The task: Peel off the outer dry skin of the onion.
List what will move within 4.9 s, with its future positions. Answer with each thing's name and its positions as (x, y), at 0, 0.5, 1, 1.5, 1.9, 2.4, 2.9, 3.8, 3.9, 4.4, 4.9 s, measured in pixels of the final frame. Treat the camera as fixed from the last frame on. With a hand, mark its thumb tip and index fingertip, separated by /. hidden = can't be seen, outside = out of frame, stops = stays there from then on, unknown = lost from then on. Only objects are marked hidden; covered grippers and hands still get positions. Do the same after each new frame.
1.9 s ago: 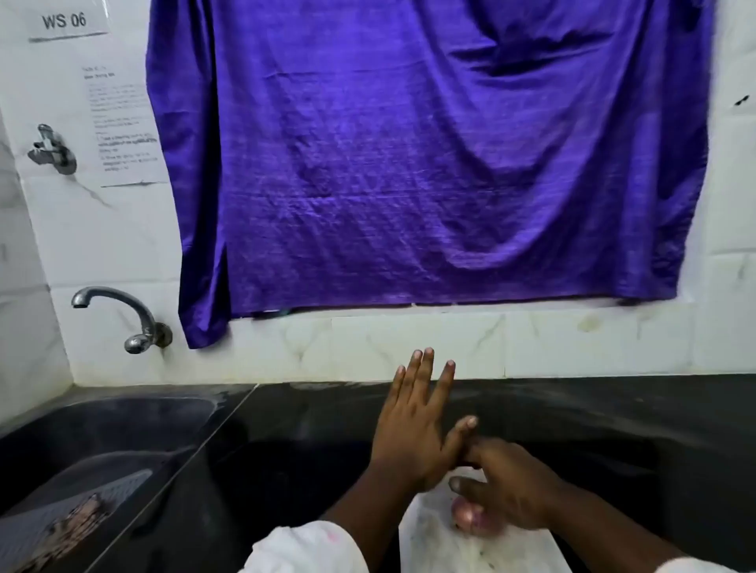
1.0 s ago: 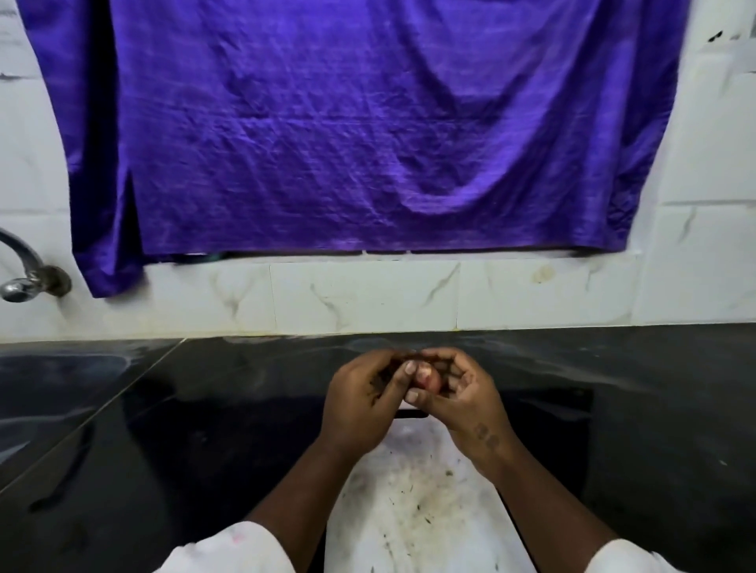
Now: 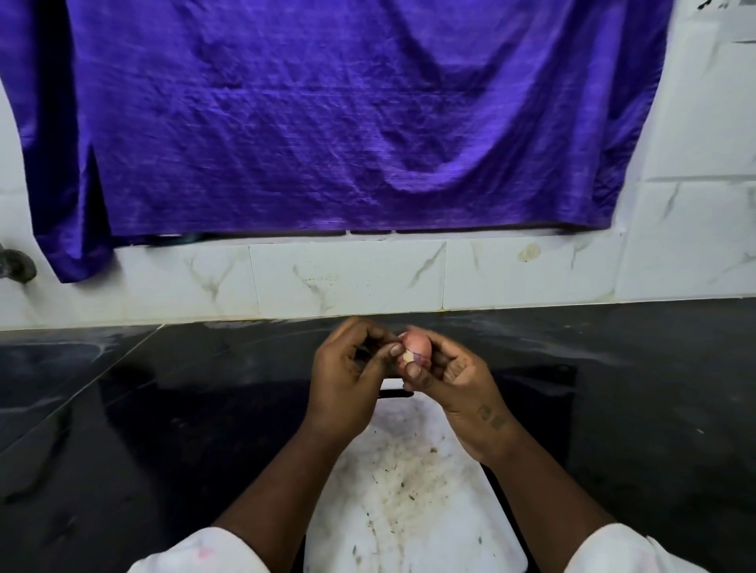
small red onion: (415, 351) (424, 352) (419, 357) (410, 371) (426, 355) (418, 370) (420, 373) (423, 360) stops
left hand: (392, 346)/(392, 347) (406, 355)/(411, 336) (397, 349)/(414, 331) (375, 349)/(383, 354) (402, 373)/(394, 378) (415, 381)/(408, 356) (423, 381)/(416, 352) (423, 373)/(398, 371) (415, 364)/(393, 356) (394, 352)/(386, 370) (401, 358)/(394, 371)
right hand: (405, 368)/(408, 330) (414, 366)/(422, 339) (403, 381)/(407, 331) (416, 389)/(397, 351) (438, 344)/(416, 350) (431, 340)/(402, 364) (429, 340)/(406, 370) (433, 338)/(408, 359) (433, 339)/(412, 347) (422, 347)/(413, 343) (424, 352)/(407, 348)

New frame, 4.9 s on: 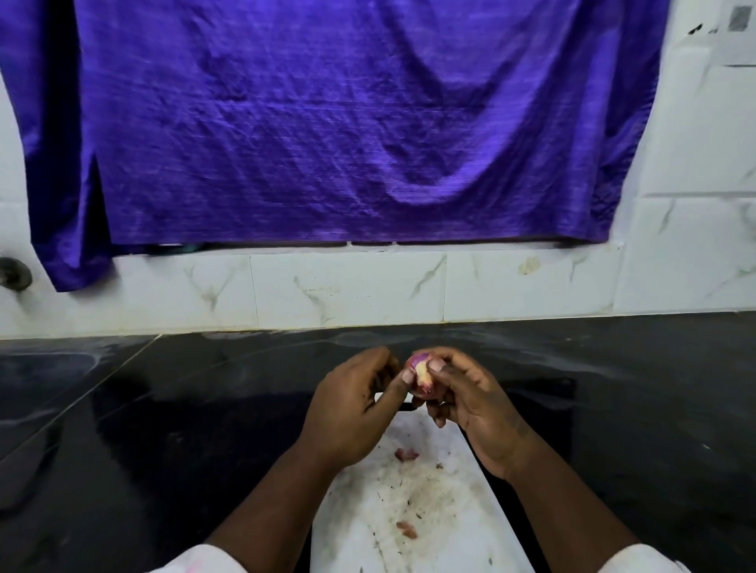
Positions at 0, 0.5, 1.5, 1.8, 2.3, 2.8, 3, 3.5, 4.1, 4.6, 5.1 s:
small red onion: (425, 375) (424, 378) (426, 377) (428, 376) (434, 380) (445, 385) (436, 381) (433, 386) (432, 384) (433, 382) (425, 376)
left hand: (408, 371)/(400, 385) (409, 379)/(397, 391) (404, 366)/(395, 381) (411, 372)/(399, 386) (399, 375)/(391, 388) (413, 416)/(403, 423) (405, 436)/(406, 422) (434, 404)/(419, 367) (427, 390)/(411, 389) (428, 385)/(416, 384) (413, 378)/(412, 365)
right hand: (431, 365)/(413, 361) (427, 369)/(412, 364) (431, 364)/(414, 361) (432, 360)/(414, 359) (443, 362)/(418, 365) (451, 363)/(420, 374) (446, 362)/(423, 370) (444, 367)/(412, 370) (442, 363)/(411, 377) (441, 361)/(414, 370) (429, 368)/(424, 353)

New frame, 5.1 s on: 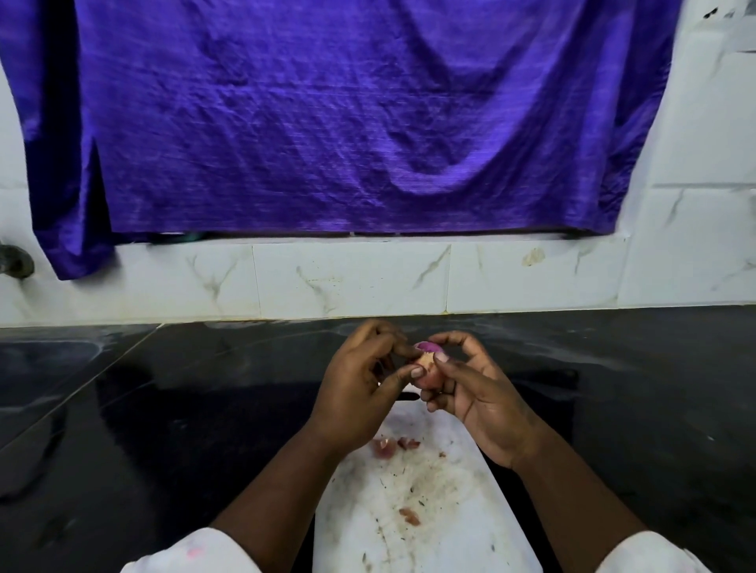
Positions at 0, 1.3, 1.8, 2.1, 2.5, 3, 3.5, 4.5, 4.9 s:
left hand: (417, 367)/(415, 354) (409, 370)/(407, 361) (410, 370)/(405, 370) (404, 368)/(407, 368) (414, 378)/(413, 387) (435, 384)/(439, 408) (411, 369)/(417, 350) stops
right hand: (433, 357)/(428, 342) (434, 360)/(425, 329) (421, 379)/(425, 342) (438, 357)/(420, 335) (427, 369)/(414, 346) (430, 362)/(426, 341) (425, 381)/(426, 345) (433, 360)/(416, 343) (428, 362)/(414, 352)

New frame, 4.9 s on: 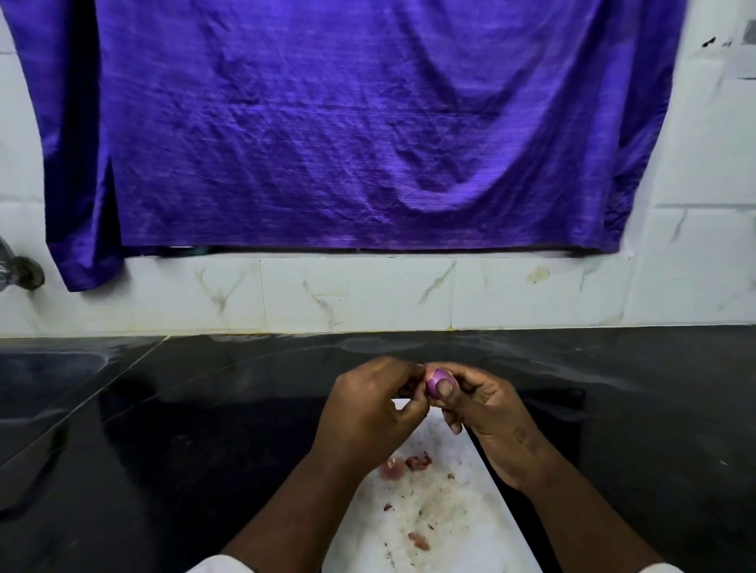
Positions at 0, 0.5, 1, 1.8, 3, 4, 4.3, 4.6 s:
left hand: (424, 385)/(424, 371) (419, 370)/(414, 375) (419, 381)/(417, 381) (419, 383)/(414, 387) (413, 395)/(405, 411) (416, 392)/(421, 395) (425, 384)/(423, 388) (418, 374)/(414, 390)
right hand: (438, 382)/(423, 370) (447, 377)/(430, 361) (438, 383)/(431, 370) (438, 384)/(430, 365) (456, 364)/(433, 372) (445, 380)/(424, 383) (448, 374)/(427, 380) (452, 371)/(425, 379)

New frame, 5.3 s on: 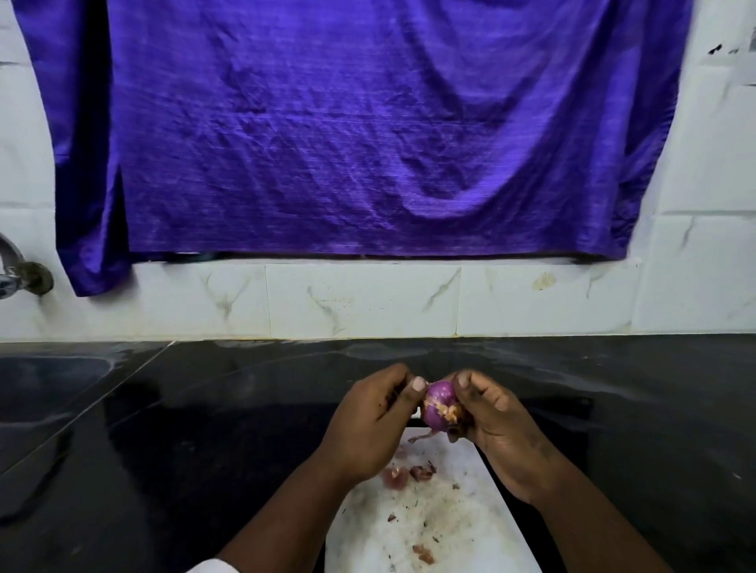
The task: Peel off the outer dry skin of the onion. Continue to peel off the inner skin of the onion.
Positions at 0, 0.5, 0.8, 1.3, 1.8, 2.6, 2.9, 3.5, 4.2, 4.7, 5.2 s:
left hand: (421, 377)/(417, 406) (412, 380)/(408, 405) (415, 407)/(417, 405) (428, 406)/(421, 417) (410, 392)/(421, 401) (451, 411)/(429, 398) (426, 384)/(426, 391) (434, 401)/(435, 369) (396, 400)/(409, 399) (436, 397)/(430, 383) (397, 377)/(400, 383)
right hand: (457, 377)/(437, 387) (443, 398)/(429, 386) (449, 391)/(434, 381) (438, 414)/(432, 390) (450, 388)/(434, 373) (450, 383)/(443, 388) (453, 388)/(436, 379) (456, 382)/(446, 384) (467, 376)/(431, 375) (464, 379)/(433, 365) (463, 379)/(432, 372)

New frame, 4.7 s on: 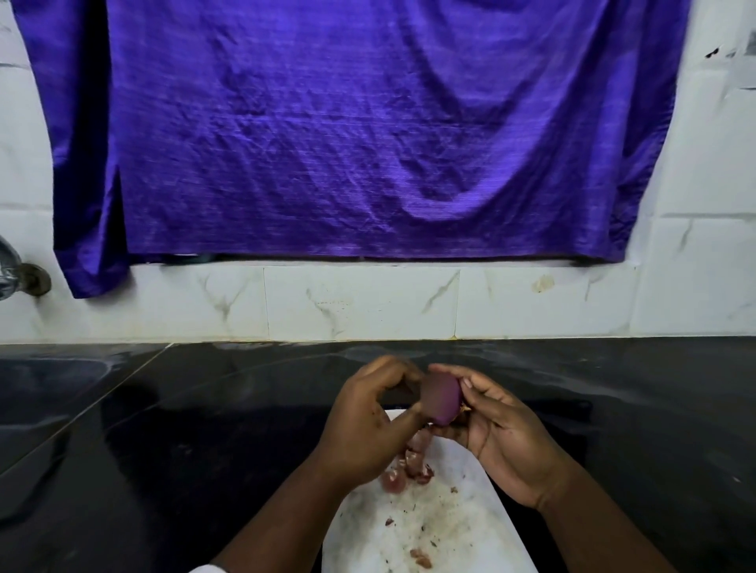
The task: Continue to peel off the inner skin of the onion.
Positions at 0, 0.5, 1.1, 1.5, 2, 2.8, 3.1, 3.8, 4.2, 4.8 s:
small red onion: (441, 398) (442, 402) (448, 403) (439, 399) (441, 400) (458, 378) (440, 383) (434, 386) (445, 385) (424, 375)
left hand: (434, 400)/(428, 386) (395, 380)/(398, 385) (434, 402)/(436, 380) (422, 394)/(428, 385) (422, 400)/(426, 400) (430, 388)/(425, 405) (425, 385)/(422, 377) (415, 382)/(418, 394) (440, 392)/(429, 368) (420, 381)/(422, 354)
right hand: (462, 382)/(431, 367) (461, 382)/(430, 375) (457, 383)/(442, 386) (451, 394)/(430, 379) (441, 403)/(430, 379) (473, 366)/(458, 354) (456, 372)/(434, 359) (443, 385)/(428, 364) (442, 402)/(453, 367) (441, 386)/(442, 377)

